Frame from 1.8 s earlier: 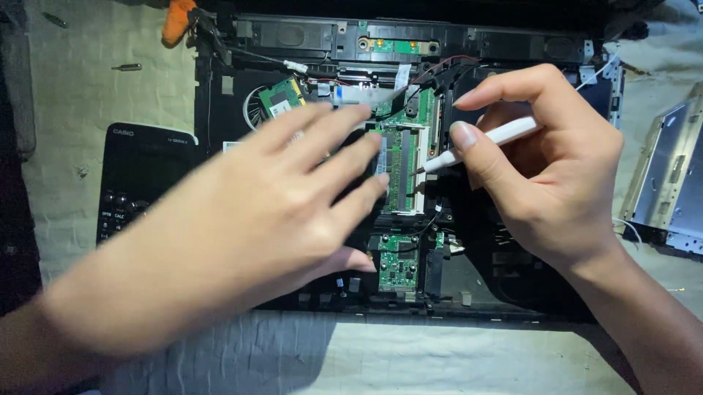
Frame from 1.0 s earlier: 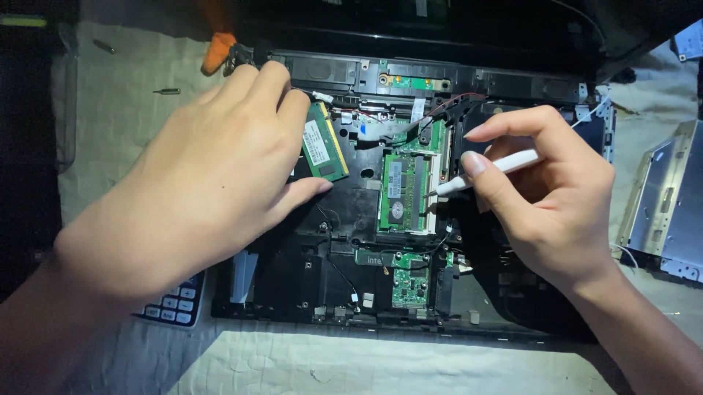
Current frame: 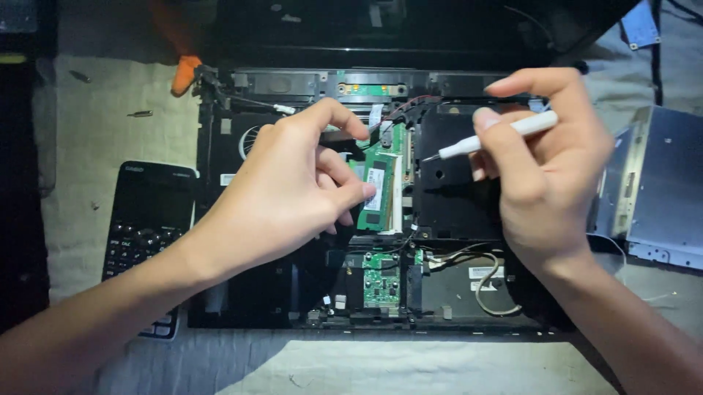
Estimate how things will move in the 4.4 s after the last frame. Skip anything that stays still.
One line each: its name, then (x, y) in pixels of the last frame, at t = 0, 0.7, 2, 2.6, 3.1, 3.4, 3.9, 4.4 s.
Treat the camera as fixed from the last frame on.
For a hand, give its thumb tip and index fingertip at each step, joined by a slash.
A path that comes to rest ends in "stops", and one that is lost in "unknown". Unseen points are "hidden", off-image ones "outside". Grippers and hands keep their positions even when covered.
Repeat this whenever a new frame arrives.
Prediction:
white precision screwdriver: (494, 136) (487, 137) (477, 138) (473, 143) (475, 143) (475, 143) (475, 145) (466, 149)
left hand: (372, 190)/(367, 148) (373, 186)/(337, 183) (381, 189)/(343, 192) (339, 200)/(361, 202) (353, 196)/(368, 199) (354, 199)/(364, 205) (382, 196)/(338, 187) (382, 195)/(330, 175)
right hand: (483, 111)/(496, 96) (469, 112)/(484, 94) (455, 117)/(473, 96) (452, 121)/(468, 102) (453, 121)/(471, 101) (452, 121)/(468, 102) (451, 123)/(470, 104) (444, 129)/(459, 109)

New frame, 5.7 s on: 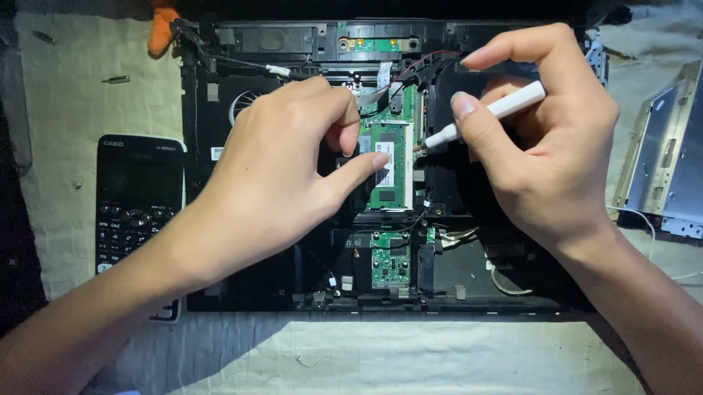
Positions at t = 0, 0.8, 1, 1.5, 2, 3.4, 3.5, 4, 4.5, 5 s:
white precision screwdriver: (483, 117) (469, 130) (455, 146) (447, 161) (444, 163) (441, 172) (441, 171) (441, 182) (440, 186) (432, 195)
left hand: (382, 159)/(341, 156) (337, 116)/(324, 128) (334, 129)/(313, 141) (330, 137)/(312, 135) (339, 134)/(318, 138) (378, 186)/(328, 138) (379, 185)/(326, 139) (379, 183)/(326, 139) (380, 176)/(323, 143) (380, 177)/(368, 112)
right hand: (458, 94)/(477, 67) (446, 110)/(461, 83) (428, 133)/(439, 106) (415, 149)/(427, 120) (414, 148)/(423, 125) (422, 151)/(417, 140) (417, 151)/(414, 146) (404, 182)/(420, 172) (407, 191)/(417, 178) (401, 186)/(417, 181)

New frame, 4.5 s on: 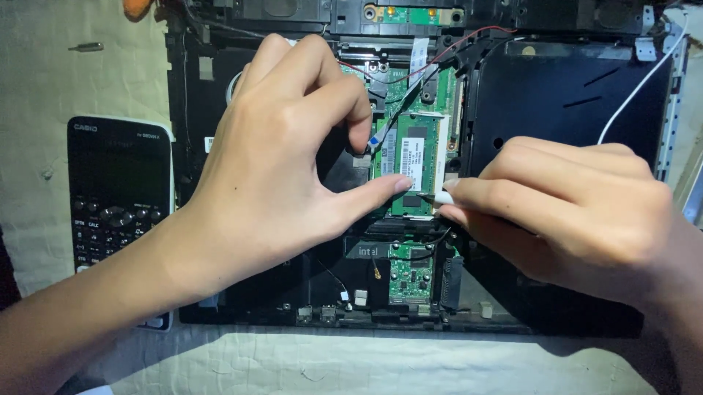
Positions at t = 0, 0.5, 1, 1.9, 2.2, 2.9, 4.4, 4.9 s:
white precision screwdriver: (489, 201) (480, 213) (490, 214) (456, 223) (461, 216) (525, 186) (534, 174) (528, 176)
green RAM stick with white label: (415, 166) (415, 166) (412, 169) (410, 171) (410, 171) (421, 171) (432, 174) (433, 175)
left hand: (411, 181)/(348, 142) (412, 183)/(404, 104) (407, 169)/(401, 111) (362, 139)/(366, 113) (394, 173)/(389, 149) (425, 159)/(377, 180) (440, 178)/(408, 180) (432, 186)/(383, 210)
right hand: (446, 204)/(458, 188) (441, 199)/(461, 194) (453, 206)/(461, 194) (432, 213)/(453, 197) (437, 206)/(453, 188) (474, 173)/(488, 160) (478, 147)/(501, 155) (475, 152)/(494, 156)

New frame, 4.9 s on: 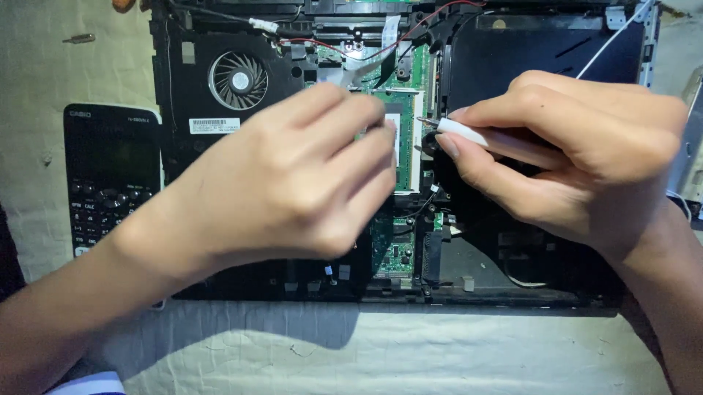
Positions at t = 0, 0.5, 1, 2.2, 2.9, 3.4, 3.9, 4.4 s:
white precision screwdriver: (494, 143) (498, 134) (461, 161) (451, 173) (480, 164) (537, 115) (510, 135) (481, 169)
green RAM stick with white label: (395, 140) (392, 136) (388, 133) (380, 135) (383, 138) (384, 139) (395, 139) (392, 136)
left hand: (392, 149)/(350, 179) (398, 156)/(393, 97) (392, 151)/(381, 89) (360, 114)/(368, 77) (369, 125)/(371, 85) (370, 128)/(368, 92) (393, 158)/(393, 115) (374, 122)/(388, 98)
right hand: (443, 121)/(461, 125) (432, 140)/(462, 131) (414, 165)/(421, 153) (421, 191)/(419, 160) (431, 173)/(438, 154) (509, 104)/(526, 82) (451, 132)/(486, 104) (438, 164)/(438, 152)

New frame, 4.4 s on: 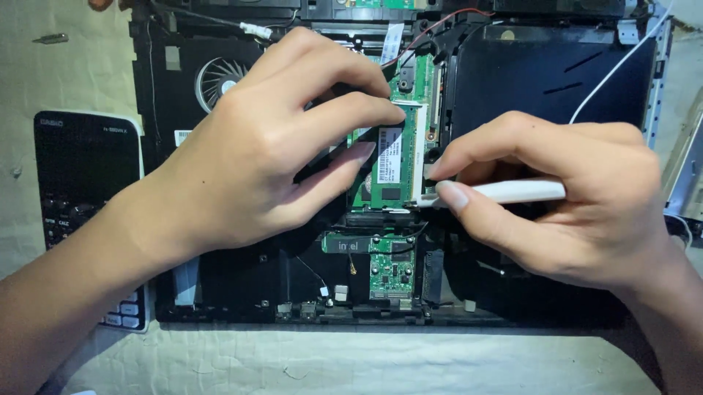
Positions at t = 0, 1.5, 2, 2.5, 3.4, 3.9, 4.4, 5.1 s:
white precision screwdriver: (488, 193) (459, 200) (453, 190) (451, 185) (441, 164) (442, 165) (432, 148) (474, 143)
left hand: (375, 142)/(390, 118) (367, 140)/(382, 114) (370, 138)/(381, 115) (370, 138)/(382, 111) (330, 105)/(363, 105) (336, 109)/(366, 103) (334, 109)/(364, 103) (340, 114)/(365, 106)
right hand: (442, 186)/(441, 172) (421, 201)/(430, 199) (419, 201)/(411, 181) (417, 201)/(406, 180) (417, 175)/(393, 148) (416, 173)/(395, 150) (420, 153)/(398, 132) (457, 131)/(442, 129)

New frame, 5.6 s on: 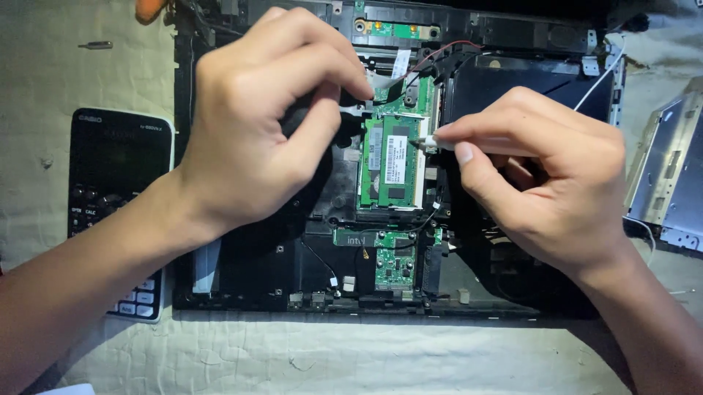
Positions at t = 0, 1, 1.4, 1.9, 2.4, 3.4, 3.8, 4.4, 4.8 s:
white precision screwdriver: (472, 148) (472, 129) (471, 133) (456, 137) (433, 141) (478, 137) (471, 140) (471, 141) (469, 147)
left hand: (330, 79)/(361, 96) (330, 100)/(366, 115) (327, 98)/(369, 105) (335, 101)/(370, 106) (328, 102)/(367, 113) (366, 148)/(395, 139) stops
right hand: (459, 139)/(443, 136) (454, 131)/(440, 122) (449, 135)/(437, 125) (439, 141)/(425, 127) (436, 147)/(413, 123) (450, 132)/(450, 127) (447, 139)/(444, 134) (442, 140)/(441, 132) (442, 143)/(440, 140)

